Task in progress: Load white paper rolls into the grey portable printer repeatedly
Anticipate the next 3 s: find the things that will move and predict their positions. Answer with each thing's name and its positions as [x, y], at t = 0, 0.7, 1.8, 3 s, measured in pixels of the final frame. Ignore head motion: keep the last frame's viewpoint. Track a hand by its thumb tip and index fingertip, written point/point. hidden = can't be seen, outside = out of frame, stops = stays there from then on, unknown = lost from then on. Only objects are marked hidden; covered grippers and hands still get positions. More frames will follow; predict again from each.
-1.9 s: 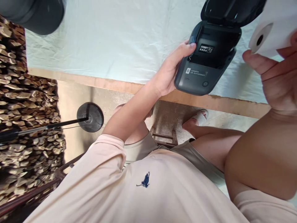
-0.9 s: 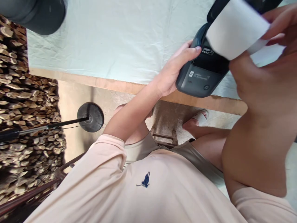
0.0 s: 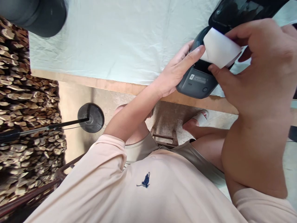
grey portable printer: [202, 69] [202, 70] [209, 63] [208, 56]
white paper roll with narrow core: [219, 50] [217, 49] [209, 63] hidden
left hand: [203, 48]/[218, 46] [199, 42]/[218, 43] [204, 76]/[216, 42] [187, 52]/[193, 55]
right hand: [218, 71]/[231, 39] [213, 68]/[234, 47] [246, 51]/outside [215, 74]/[252, 11]

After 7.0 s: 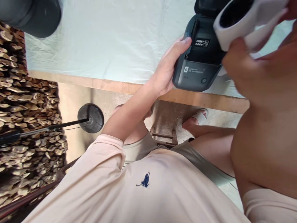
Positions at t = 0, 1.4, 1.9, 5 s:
grey portable printer: [200, 53] [207, 54] [205, 57] [207, 54]
left hand: [191, 41]/[209, 30] [194, 47]/[213, 27] [193, 48]/[209, 37] [198, 38]/[221, 38]

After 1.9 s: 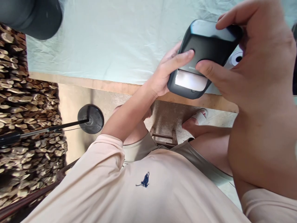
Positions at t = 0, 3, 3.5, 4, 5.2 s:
grey portable printer: [202, 58] [204, 55] [204, 56] [201, 63] [211, 56]
white paper roll with narrow core: [237, 57] [237, 57] [233, 51] [227, 42] hidden
left hand: [190, 49]/[205, 39] [195, 39]/[217, 39] [193, 40]/[215, 44] [199, 45]/[206, 46] [199, 65]/[210, 35]
right hand: [206, 69]/[221, 27] [243, 67]/[271, 34] unknown

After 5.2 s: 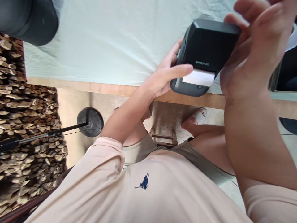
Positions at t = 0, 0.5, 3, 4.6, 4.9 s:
grey portable printer: [202, 57] [197, 56] [197, 59] [194, 60] [192, 65]
white paper roll with narrow core: hidden hidden [271, 27] hidden [229, 58]
white paper roll with wide core: [292, 38] [292, 38] hidden hidden [197, 52]
left hand: [192, 65]/[200, 37] [189, 50]/[202, 47] [184, 49]/[199, 50] [187, 52]/[194, 49] [188, 53]/[196, 45]
right hand: [256, 24]/outside [206, 59]/[223, 19] [262, 28]/[257, 14] unknown

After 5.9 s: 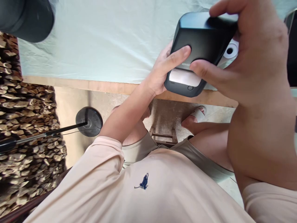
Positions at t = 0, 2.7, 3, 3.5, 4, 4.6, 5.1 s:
white paper roll with narrow core: [231, 50] [231, 50] [231, 50] [225, 49] [218, 49] [208, 49] [204, 56]
left hand: [188, 49]/[203, 43] [183, 36]/[209, 31] [185, 35]/[206, 31] [181, 35]/[207, 35] [186, 38]/[207, 26] [194, 43]/[207, 37] [196, 59]/[202, 44]

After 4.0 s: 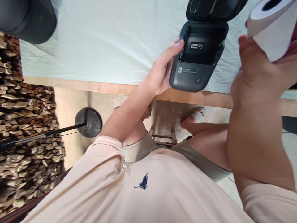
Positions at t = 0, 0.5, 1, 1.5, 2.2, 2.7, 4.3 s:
grey portable printer: [197, 56] [196, 62] [199, 59] [203, 58] [199, 53] [199, 54] [195, 65]
white paper roll with narrow core: [218, 58] [203, 54] [199, 60] hidden hidden hidden hidden
left hand: [184, 43]/[203, 32] [191, 47]/[204, 42] [194, 63]/[199, 48] [195, 72]/[205, 41] [161, 106]/[162, 85] [149, 119]/[161, 104] [145, 94]/[167, 87]

